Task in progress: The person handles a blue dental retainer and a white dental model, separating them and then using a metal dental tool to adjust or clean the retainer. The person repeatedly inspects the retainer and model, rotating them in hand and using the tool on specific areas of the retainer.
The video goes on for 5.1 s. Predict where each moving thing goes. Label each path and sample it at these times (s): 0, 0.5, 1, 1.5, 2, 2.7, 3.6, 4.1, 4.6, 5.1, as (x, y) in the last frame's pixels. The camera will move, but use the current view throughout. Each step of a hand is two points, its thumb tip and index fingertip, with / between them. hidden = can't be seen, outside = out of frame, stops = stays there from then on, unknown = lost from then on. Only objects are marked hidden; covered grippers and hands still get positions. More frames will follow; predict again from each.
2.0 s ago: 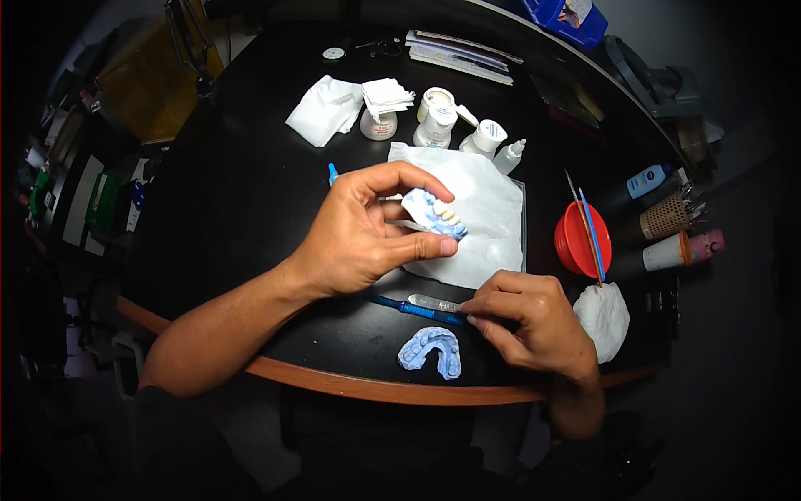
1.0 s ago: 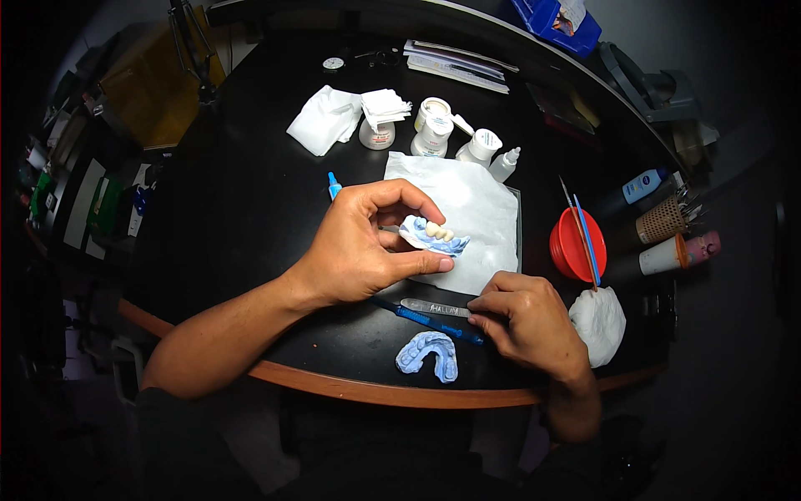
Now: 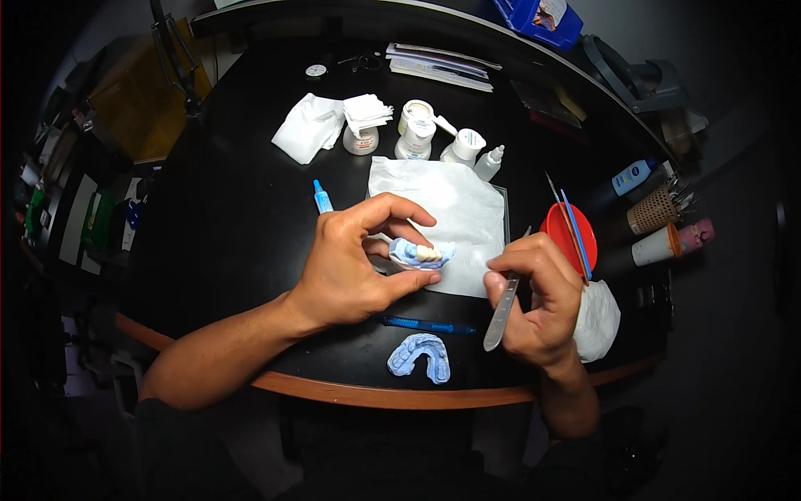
blue partial dental model: (419, 256) (421, 286) (420, 251) (423, 253) (427, 262) (433, 281) (450, 284) stops
white dental bridge: (427, 253) (443, 288) (456, 301) (452, 313) stops
metal scalpel: (507, 294) (497, 319) (505, 325) (525, 343) (515, 323) (496, 350) (526, 328) stops
left hand: (433, 281)/(427, 226) (440, 302)/(448, 250) (435, 278)/(423, 238) (435, 278)/(424, 240) (437, 289)/(430, 253) (437, 302)/(447, 259) (439, 300)/(453, 253) stops
right hand: (489, 275)/(494, 265) (450, 294)/(457, 278) (465, 309)/(475, 300) (483, 307)/(467, 277) (476, 305)/(489, 290) (466, 323)/(481, 325) (478, 303)/(495, 303) stops

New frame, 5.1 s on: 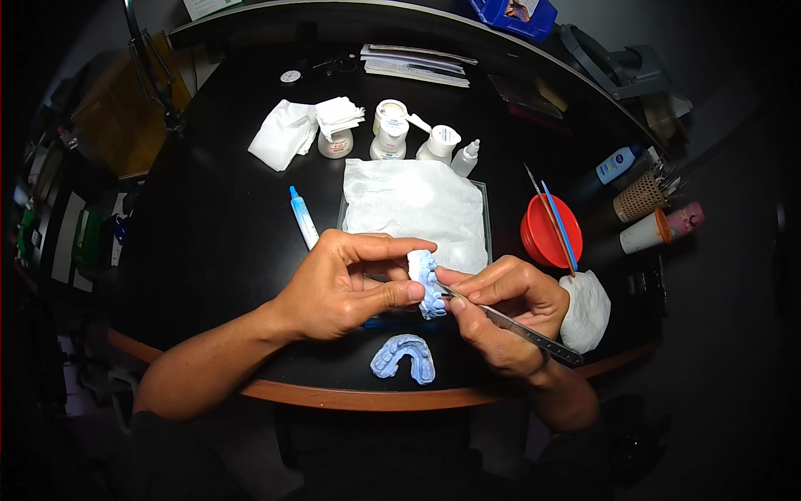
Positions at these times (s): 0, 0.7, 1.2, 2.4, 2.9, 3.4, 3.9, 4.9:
metal scalpel: (511, 324) (501, 325) (499, 327) (497, 334) (498, 339) (498, 337) (504, 332) (494, 337)
left hand: (419, 297)/(432, 254) (420, 295)/(432, 252) (414, 290)/(431, 250) (417, 283)/(438, 249) (413, 282)/(437, 252) (410, 277)/(439, 265) (417, 282)/(439, 256) (418, 293)/(435, 256)

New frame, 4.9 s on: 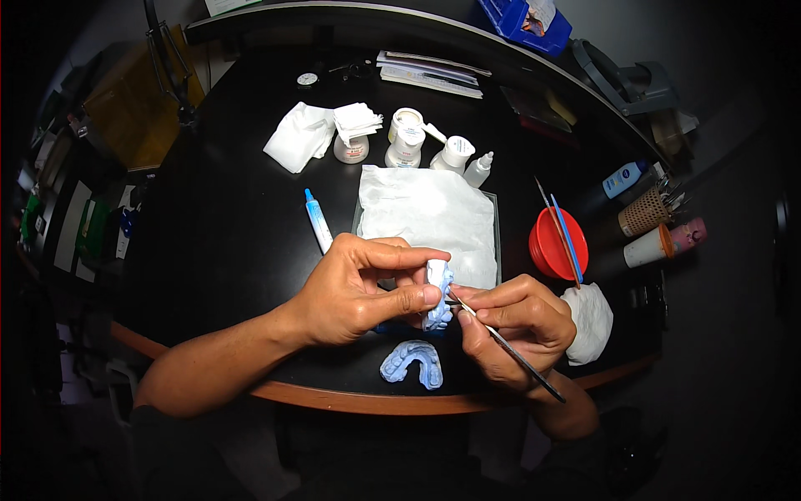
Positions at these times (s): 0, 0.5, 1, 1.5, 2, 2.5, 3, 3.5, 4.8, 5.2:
blue partial dental model: (438, 293) (439, 295) (437, 296) (434, 304) (434, 303) (432, 301) (433, 301) (430, 305) (439, 303) (405, 285)
metal scalpel: (503, 344) (504, 348) (502, 349) (502, 352) (502, 353) (501, 353) (500, 352) (502, 352) (503, 351) (530, 335)
left hand: (432, 299)/(448, 264) (433, 303)/(450, 266) (432, 297)/(449, 264) (432, 297)/(451, 272) (431, 297)/(452, 272) (430, 298)/(449, 269) (430, 299)/(449, 270) (422, 286)/(450, 276) (433, 297)/(453, 267) (399, 295)/(422, 263)
right hand: (463, 316)/(480, 317) (462, 320)/(480, 319) (459, 324)/(476, 317) (459, 333)/(474, 327) (457, 332)/(473, 327) (459, 328)/(477, 327) (456, 331)/(474, 325) (458, 331)/(476, 326) (463, 325)/(480, 321) (489, 300)/(504, 300)

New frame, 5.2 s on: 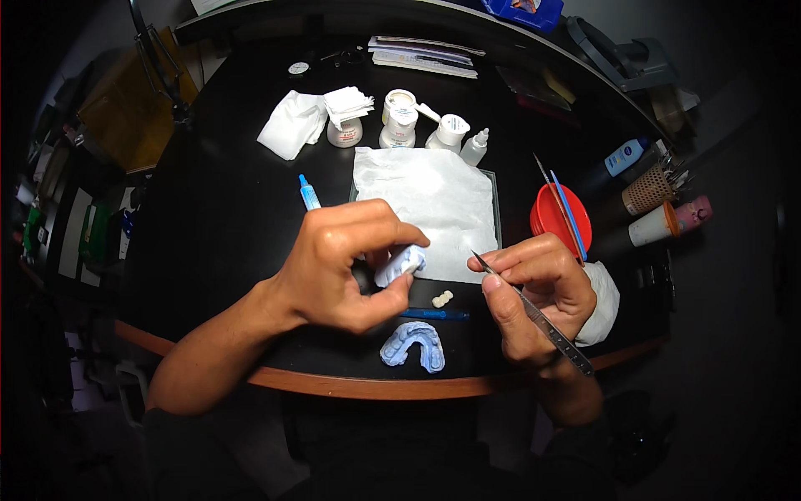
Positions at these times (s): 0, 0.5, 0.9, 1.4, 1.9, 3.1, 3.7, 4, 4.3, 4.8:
blue partial dental model: (402, 264) (423, 272) (426, 272) (425, 269) (420, 256) (428, 277) (426, 279) (425, 279) (427, 281) (420, 258)
metal scalpel: (533, 313) (505, 325) (502, 326) (500, 331) (509, 319) (502, 328) (497, 331) (498, 330) (501, 331) (509, 331)
left hand: (396, 275)/(418, 242) (416, 271)/(438, 240) (425, 278)/(442, 242) (423, 274)/(438, 236) (414, 260)/(429, 228) (424, 276)/(438, 248) (426, 272)/(437, 247) (424, 270)/(438, 249) (426, 268)/(442, 252) (412, 273)/(435, 243)
right hand: (489, 278)/(504, 277) (462, 295)/(475, 292) (456, 296)/(470, 297) (454, 304)/(463, 302) (465, 288)/(479, 289) (459, 299)/(471, 300) (454, 304)/(464, 303) (456, 304)/(464, 302) (456, 302)/(468, 300) (463, 304)/(478, 306)

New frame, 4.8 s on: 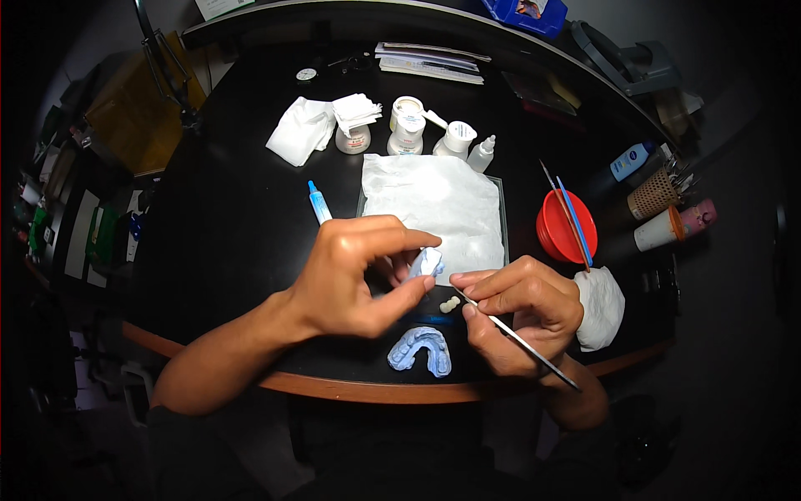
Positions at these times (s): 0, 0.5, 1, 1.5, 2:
blue partial dental model: (427, 264) (396, 222) (398, 223) (381, 260) (379, 256)
metal scalpel: (513, 336) (510, 334) (445, 337) (480, 268) (527, 274)
blue horseshoe-shaped dental model: (421, 346) (421, 346) (418, 345) (436, 294) (430, 286)
left hand: (418, 278)/(441, 249) (390, 212)/(414, 189) (391, 208)/(413, 182) (394, 253)/(407, 264) (423, 272)/(423, 261)
right hand: (468, 309)/(483, 311) (462, 290)/(441, 286) (440, 345)/(433, 325) (446, 282)/(459, 277) (501, 277)/(502, 263)

